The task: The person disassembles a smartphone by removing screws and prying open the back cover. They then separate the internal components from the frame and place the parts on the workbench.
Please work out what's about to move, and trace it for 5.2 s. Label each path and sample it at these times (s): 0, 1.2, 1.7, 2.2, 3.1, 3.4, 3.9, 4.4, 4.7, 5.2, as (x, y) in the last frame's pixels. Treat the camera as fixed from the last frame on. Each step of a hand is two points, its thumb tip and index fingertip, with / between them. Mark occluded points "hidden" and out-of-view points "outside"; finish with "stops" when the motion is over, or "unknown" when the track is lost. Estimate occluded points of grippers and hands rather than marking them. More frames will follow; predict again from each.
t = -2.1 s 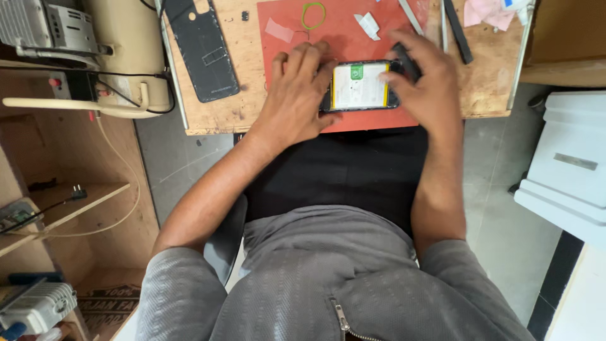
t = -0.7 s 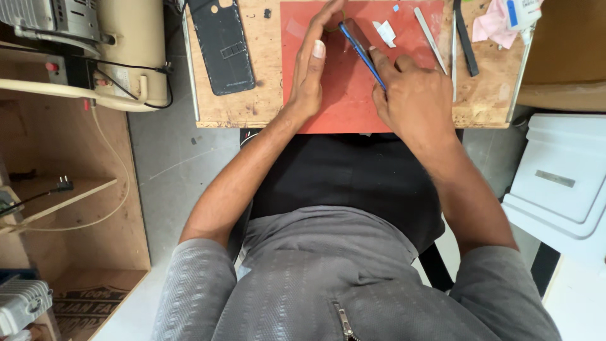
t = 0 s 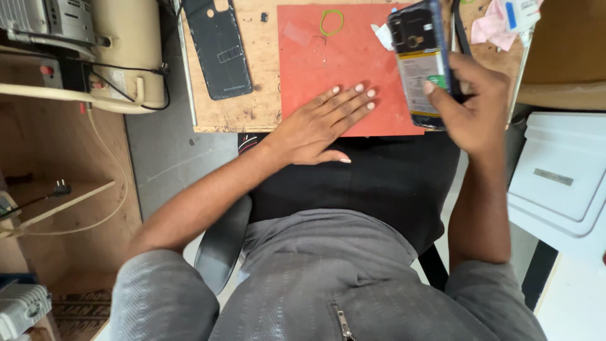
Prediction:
smartphone with exposed battery: (422, 64) (377, 100) (417, 52) (381, 96) (370, 93) stops
black and purple screwdriver: (456, 87) (393, 80) (419, 102) (496, 112) (373, 43) (368, 50) (351, 64) (353, 61) (355, 61) (358, 57)
left hand: (354, 166)/(370, 100) (326, 67)/(333, 40) (354, 90)/(363, 61) (348, 105)/(351, 88) (341, 123)/(335, 67) (342, 121)/(335, 68) (341, 122)/(334, 70) (341, 122)/(336, 68) (344, 120)/(333, 56) (332, 86)/(337, 73)
right hand: (429, 83)/(435, 61) (388, 95)/(377, 78) (424, 70)/(428, 44) (485, 116)/(510, 76) (360, 38)/(387, 13) (354, 47)/(382, 23) (347, 66)/(349, 55) (357, 56)/(352, 44) (353, 59)/(351, 40) (349, 60)/(357, 36)

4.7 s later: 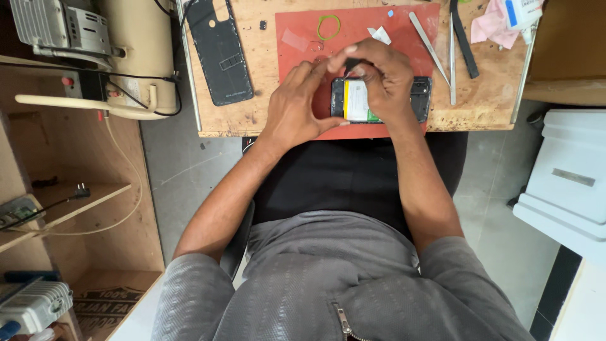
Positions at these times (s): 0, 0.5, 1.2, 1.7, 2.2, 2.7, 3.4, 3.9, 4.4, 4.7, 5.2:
black and purple screwdriver: (351, 66) (354, 62) (352, 63) (366, 86) (354, 93) (342, 95) (346, 91) (346, 92) (345, 92) (355, 111) (351, 113)
left hand: (344, 124)/(331, 62) (332, 90)/(336, 78) (335, 85)/(331, 80) (336, 82)/(333, 76) (326, 65)/(324, 62) (323, 68)/(324, 61) (322, 99)/(328, 87) (332, 104)/(332, 96) (337, 103)/(335, 90) (323, 108)/(334, 94) (312, 71)/(314, 68)
right hand: (349, 65)/(347, 47) (345, 66)/(353, 42) (349, 67)/(354, 39) (364, 88)/(385, 59) (340, 102)/(361, 81) (334, 102)/(340, 86) (351, 96)/(351, 86) (340, 96)/(341, 87) (349, 90)/(353, 73) (353, 111)/(362, 93) (347, 116)/(355, 103)

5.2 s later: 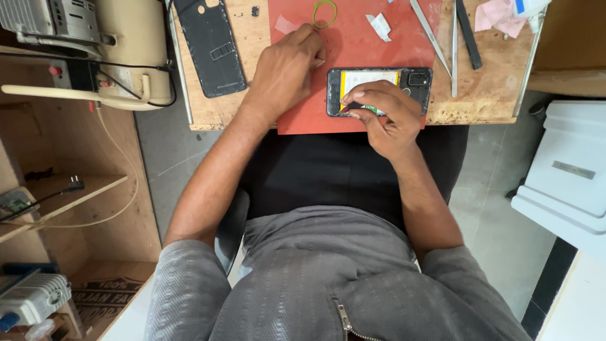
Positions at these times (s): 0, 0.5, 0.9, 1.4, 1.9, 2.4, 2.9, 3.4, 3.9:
black and purple screwdriver: (352, 106) (347, 116) hidden hidden hidden hidden hidden (390, 79) (362, 76)
left hand: (312, 61)/(314, 58) (317, 64)/(316, 60) (163, 15)/outside (316, 80)/(317, 66) (332, 121)/(329, 109) (334, 122)/(333, 111) (325, 123)/(334, 106) (327, 124)/(336, 110) (306, 64)/(308, 63)
right hand: (348, 109)/(357, 95) (336, 126)/(333, 123) (349, 107)/(345, 102) (338, 113)/(341, 102) (340, 116)/(340, 102) (343, 115)/(340, 106) (342, 122)/(343, 115) (396, 79)/(424, 46) (362, 80)/(376, 60)

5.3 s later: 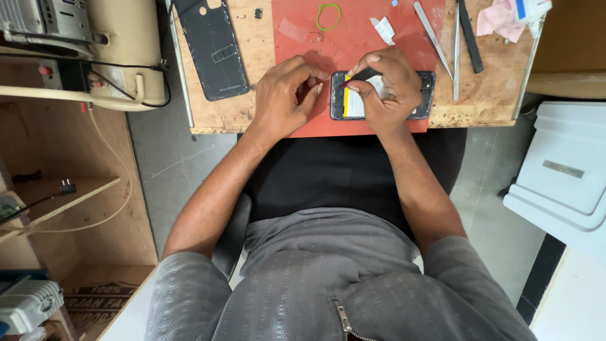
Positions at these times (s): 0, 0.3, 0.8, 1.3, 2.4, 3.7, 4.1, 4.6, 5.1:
black and purple screwdriver: (359, 77) (358, 76) (340, 89) hidden (383, 64) (364, 75) (371, 70) (374, 66) (374, 66)
left hand: (317, 85)/(322, 77) (316, 83)/(321, 76) (318, 82)/(320, 77) (317, 84)/(320, 77) (327, 100)/(329, 90) (317, 102)/(308, 96) (332, 102)/(327, 98) (321, 107)/(321, 103) (313, 112)/(306, 111)
right hand: (348, 83)/(370, 55) (344, 83)/(361, 60) (328, 98)/(344, 77) (342, 87)/(335, 80) (394, 59)/(420, 21) (366, 77)/(380, 48) (374, 72)/(393, 38) (376, 66)/(397, 33) (376, 67)/(397, 34)

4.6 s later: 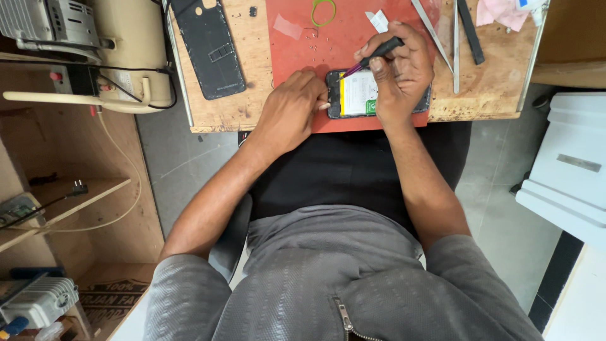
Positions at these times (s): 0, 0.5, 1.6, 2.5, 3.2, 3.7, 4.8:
black and purple screwdriver: (369, 59) (370, 59) (358, 75) (337, 88) (337, 87) (338, 87) (339, 95)
left hand: (318, 102)/(318, 98) (309, 107)/(302, 107) (334, 102)/(322, 100) (313, 97)/(307, 96) (315, 98)/(318, 85) (326, 99)/(326, 86) (310, 79)/(312, 74)
right hand: (372, 59)/(391, 24) (372, 60)/(392, 26) (358, 78)/(367, 54) (327, 101)/(339, 76) (336, 83)/(326, 67) (338, 87)/(335, 69) (337, 95)/(334, 80)

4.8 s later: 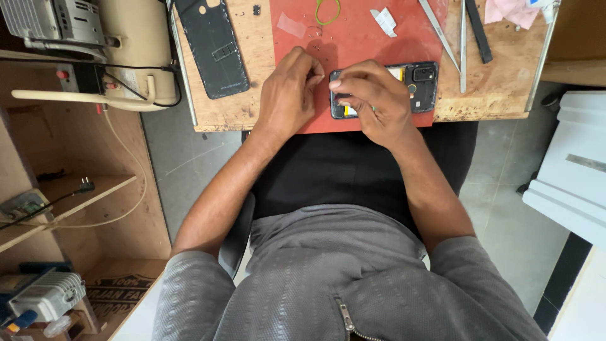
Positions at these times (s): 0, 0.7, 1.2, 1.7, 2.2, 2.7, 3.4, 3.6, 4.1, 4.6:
black and purple screwdriver: (342, 95) hidden hidden (346, 90) (344, 94) (345, 88) (346, 88) (342, 91) (335, 96) (356, 79)
left hand: (314, 78)/(315, 74) (317, 73)/(308, 68) (318, 99)/(320, 78) (316, 94)/(321, 65) (317, 104)/(322, 73) (303, 80)/(301, 52) (305, 81)/(300, 76) (280, 71)/(276, 60) (316, 101)/(318, 91) (324, 104)/(328, 94)
right hand: (340, 94)/(337, 80) (335, 103)/(329, 97) (344, 94)/(332, 92) (340, 101)/(347, 75) (343, 94)/(342, 78) (340, 104)/(342, 75) (344, 92)/(343, 76) (336, 105)/(329, 99) (333, 100)/(332, 81) (342, 91)/(359, 56)

